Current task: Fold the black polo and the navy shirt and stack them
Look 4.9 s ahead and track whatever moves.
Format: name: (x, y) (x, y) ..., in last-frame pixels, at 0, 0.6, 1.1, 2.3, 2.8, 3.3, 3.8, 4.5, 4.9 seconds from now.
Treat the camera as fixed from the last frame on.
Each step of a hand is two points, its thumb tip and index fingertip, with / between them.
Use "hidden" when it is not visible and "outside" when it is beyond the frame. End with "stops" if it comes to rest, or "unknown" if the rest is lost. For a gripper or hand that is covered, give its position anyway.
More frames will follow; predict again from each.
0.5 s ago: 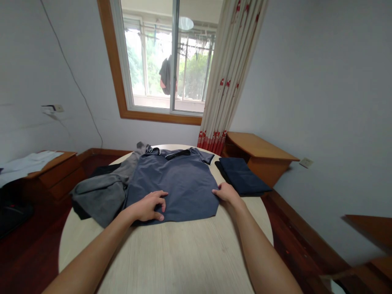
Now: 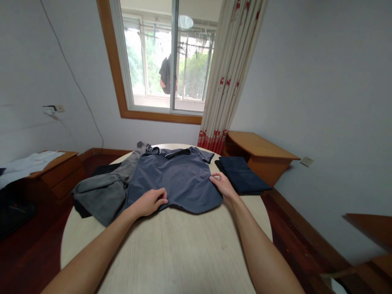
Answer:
navy polo shirt: (176, 178) (179, 184) (179, 187) (180, 203) (181, 204) (183, 214) (179, 225) (181, 222) (182, 224)
left hand: (168, 200)/(164, 203) (164, 214)/(161, 216) (138, 221)/(138, 219) (180, 220)/(178, 206) (156, 216)/(153, 202) (154, 230)/(153, 212) (179, 272)/(173, 233) (172, 202)/(169, 191) (163, 203)/(159, 191)
right hand: (209, 178)/(212, 177) (226, 201)/(222, 190) (231, 206)/(227, 200) (179, 214)/(179, 201) (212, 206)/(214, 195) (222, 218)/(225, 206) (209, 225)/(212, 210) (200, 198)/(203, 189) unknown

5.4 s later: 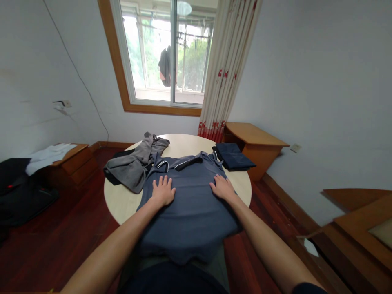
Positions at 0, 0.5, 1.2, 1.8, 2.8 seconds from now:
navy polo shirt: (189, 202) (185, 200) (184, 199) (185, 191) (186, 198)
left hand: (177, 187)/(173, 178) (177, 175)/(174, 168) (165, 160)/(166, 148) (162, 142)/(159, 145) unknown
right hand: (209, 182)/(211, 176) (199, 174)/(201, 168) (206, 160)/(201, 151) (205, 147)/(204, 147) (212, 149)/(215, 151)

